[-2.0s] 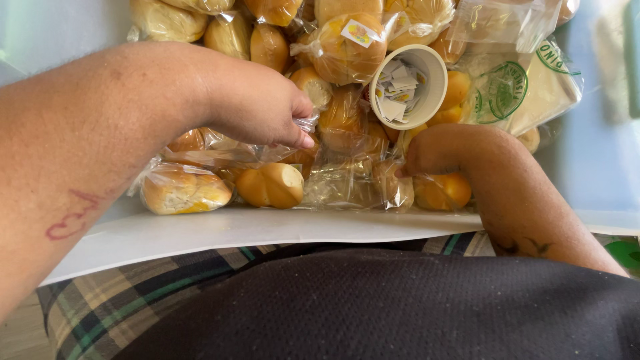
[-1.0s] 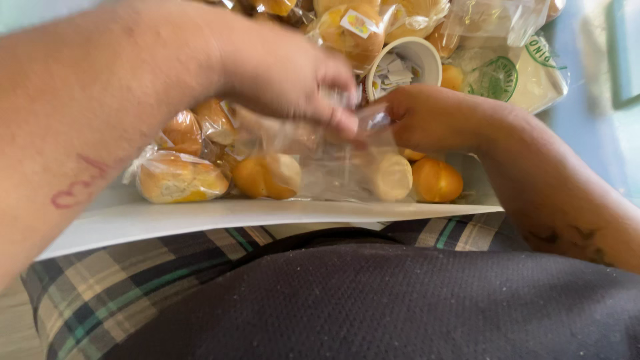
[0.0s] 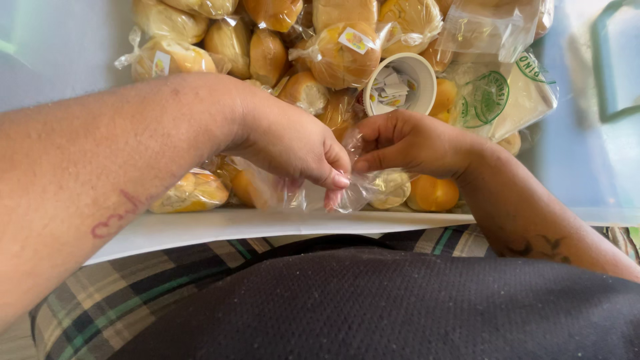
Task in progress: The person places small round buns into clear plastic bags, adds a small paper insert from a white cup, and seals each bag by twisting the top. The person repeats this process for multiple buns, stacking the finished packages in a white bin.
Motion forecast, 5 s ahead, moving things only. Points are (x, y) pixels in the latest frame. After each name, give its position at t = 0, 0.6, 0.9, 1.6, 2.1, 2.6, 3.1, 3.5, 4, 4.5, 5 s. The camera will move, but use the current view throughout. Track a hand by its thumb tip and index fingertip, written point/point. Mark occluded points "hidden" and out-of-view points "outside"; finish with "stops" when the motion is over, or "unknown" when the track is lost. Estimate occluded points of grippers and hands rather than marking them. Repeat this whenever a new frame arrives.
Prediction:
pale round bun: (389, 189) (384, 184) (383, 188) (380, 120) (429, 45) (391, 48) (391, 78) (339, 172) (296, 137) (296, 136) (300, 143)
clear plastic bag: (300, 185) (317, 135) (326, 107) (254, 142) (360, 124) (366, 136) (378, 152) (340, 151) (298, 124) (299, 121) (305, 129)
left hand: (348, 189)/(325, 209) (316, 109)/(300, 101) (345, 118)/(328, 105) (332, 123)/(318, 132) (384, 15)/(352, 73) (365, 103)/(359, 106) (381, 114)/(376, 106) (354, 94)/(345, 89) (314, 136)/(298, 113) (301, 118)/(309, 91) (310, 125)/(319, 119)
right hand: (363, 160)/(350, 161) (388, 206)/(386, 158) (386, 209)/(381, 172) (415, 102)/(377, 80) (453, 42)/(402, 39) (420, 56)/(387, 53) (407, 61)/(381, 48) (382, 92)/(353, 115) (374, 119)/(382, 112) (391, 97)/(395, 77) (403, 94)/(407, 78)

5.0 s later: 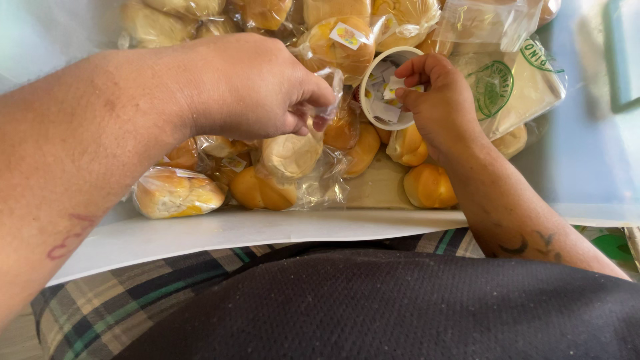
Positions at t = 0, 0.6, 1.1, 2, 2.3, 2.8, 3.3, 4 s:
pale round bun: (291, 151) (302, 160) (301, 160) (318, 118) (334, 153) (338, 146) (316, 127) (315, 116)
clear plastic bag: (297, 136) (311, 148) (309, 146) (327, 103) (338, 140) (341, 133) (324, 110) (310, 124)
small paper insert: (405, 90) (399, 90) (404, 89) (431, 38) (397, 87) (338, 173) (294, 137) hidden
left hand: (301, 132)/(310, 125) (304, 157)/(314, 152) (309, 145)/(314, 140) (352, 88)/(355, 81) (364, 117)/(360, 114) (336, 101)/(319, 84) (313, 62)/(301, 82) (309, 83)/(308, 86)
right hand: (396, 96)/(399, 79) (390, 101)/(393, 84) (405, 82)/(411, 77) (439, 43)/(457, 39) (385, 106)/(366, 87) (364, 134)/(347, 129) (387, 104)/(378, 112) (336, 135)/(319, 131)

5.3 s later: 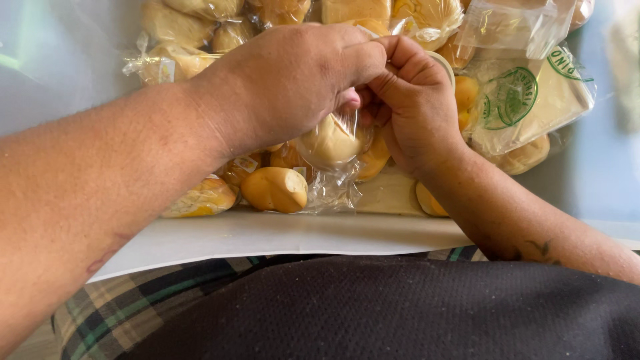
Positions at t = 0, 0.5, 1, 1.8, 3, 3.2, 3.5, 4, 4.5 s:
pale round bun: (330, 138) (318, 146) (328, 145) (327, 146) (337, 147) (352, 141) (342, 132) (320, 150) (331, 137)
clear plastic bag: (330, 133) (320, 134) (327, 136) (327, 141) (337, 142) (352, 137) (342, 130) (321, 145) (331, 134)
small paper insert: hidden hidden hidden hidden (357, 139) (368, 136) (344, 111) (335, 122) (327, 131)
left hand: (364, 82)/(356, 82) (335, 93)/(328, 83) (335, 99)/(338, 104) (330, 118)/(332, 116) (338, 95)/(333, 99) (351, 105)/(343, 95) (368, 55)/(363, 65) (340, 95)/(340, 85) (337, 82)/(339, 73)
right hand: (369, 60)/(364, 55) (344, 102)/(333, 104) (338, 115)/(340, 106) (327, 129)/(350, 114) (361, 99)/(349, 96) (369, 87)/(364, 89) (382, 63)/(378, 59) (346, 89)/(346, 79) (349, 105)/(355, 99)

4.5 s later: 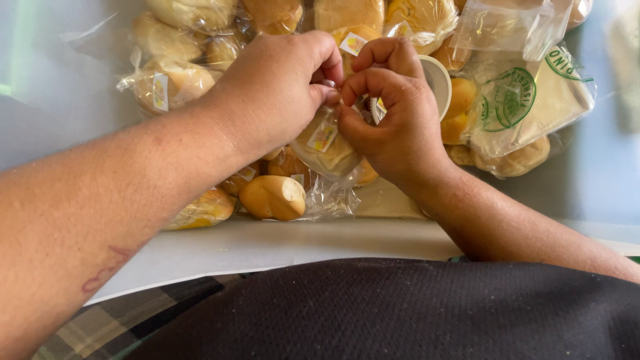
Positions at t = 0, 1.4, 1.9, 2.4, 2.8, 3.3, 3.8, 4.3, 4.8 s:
pale round bun: (326, 143) (340, 148) (330, 144) (318, 143) (162, 153) (207, 160) (245, 166) stops
clear plastic bag: (326, 140) (338, 145) (326, 142) (318, 140) (160, 155) (206, 162) (245, 168) stops
small paper insert: (322, 137) hidden (341, 145) (324, 138) (134, 170) hidden hidden hidden hidden
left hand: (330, 90)/(332, 80) (329, 114)/(332, 112) (333, 102)/(324, 104) (330, 94)/(318, 97) (256, 125)/(236, 112) (290, 196)/(301, 187) unknown
right hand: (343, 111)/(348, 105) (330, 116)/(339, 99) (332, 120)/(344, 116) (337, 128)/(340, 121) (390, 51)/(384, 60) (345, 217)/(331, 208) (333, 165)/(334, 158) (348, 102)/(343, 84) (357, 99)/(352, 96)

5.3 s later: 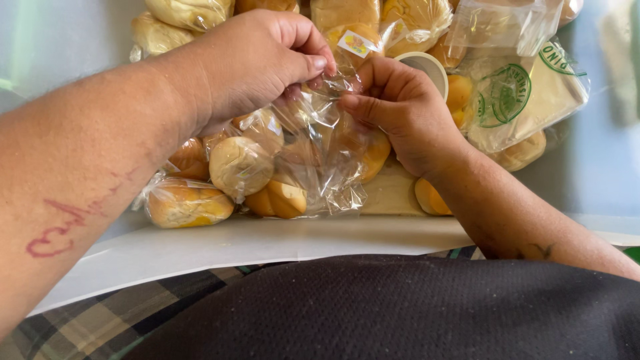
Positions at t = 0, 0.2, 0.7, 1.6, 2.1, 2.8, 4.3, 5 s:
clear plastic bag: (318, 135) (319, 129) (319, 121) (339, 130) (339, 133) (357, 130) (299, 159) (303, 132)
left hand: (325, 64)/(328, 74) (335, 61)/(333, 75) (345, 47)/(338, 60) (335, 47)/(310, 104) (351, 44)/(341, 86) (360, 71)/(353, 116) (330, 141)/(277, 159) (304, 165)/(286, 171)
right hand: (352, 95)/(358, 100) (348, 91)/(353, 98) (353, 84)/(352, 87) (421, 85)/(389, 112) (458, 89)/(366, 100) (479, 93)/(379, 99) (344, 131)/(340, 151) (375, 189)/(372, 163)

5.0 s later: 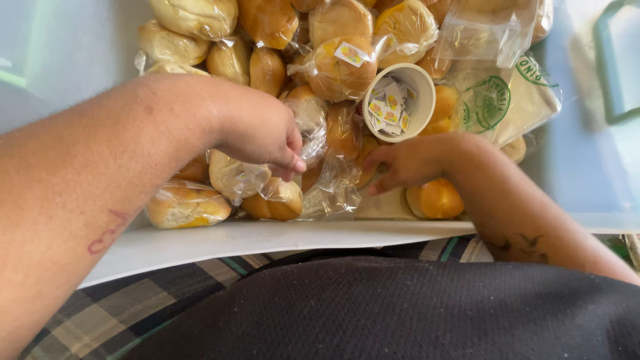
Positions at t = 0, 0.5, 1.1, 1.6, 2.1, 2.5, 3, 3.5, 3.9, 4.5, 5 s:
golden round bun: (435, 198) (433, 199) (429, 204) (398, 194) (340, 143) (332, 122) (376, 93) (374, 81) (361, 112) (287, 153) (284, 169)
clear plastic bag: (303, 140) (303, 148) (305, 138) (295, 115) (281, 126) (276, 144) (339, 181) (337, 157) (348, 153) (310, 155) (305, 168)
left hand: (304, 173)/(286, 179) (297, 186)/(283, 192) (294, 175)/(282, 173) (278, 158)/(288, 137) (314, 94)/(316, 123) (326, 77)/(322, 114) (370, 152)/(364, 184) (336, 88)/(332, 111) (356, 120)/(356, 122) (328, 137)/(311, 144) (310, 169)/(290, 164)
right hand: (373, 197)/(370, 171) (402, 205)/(414, 191) (398, 210)/(412, 199) (383, 205)/(402, 198) (347, 143)/(362, 121) (357, 118)/(331, 102) (408, 80)/(348, 86) (392, 78)/(360, 74) (395, 82)/(366, 83) (404, 71)/(400, 76) (389, 127)/(388, 95)

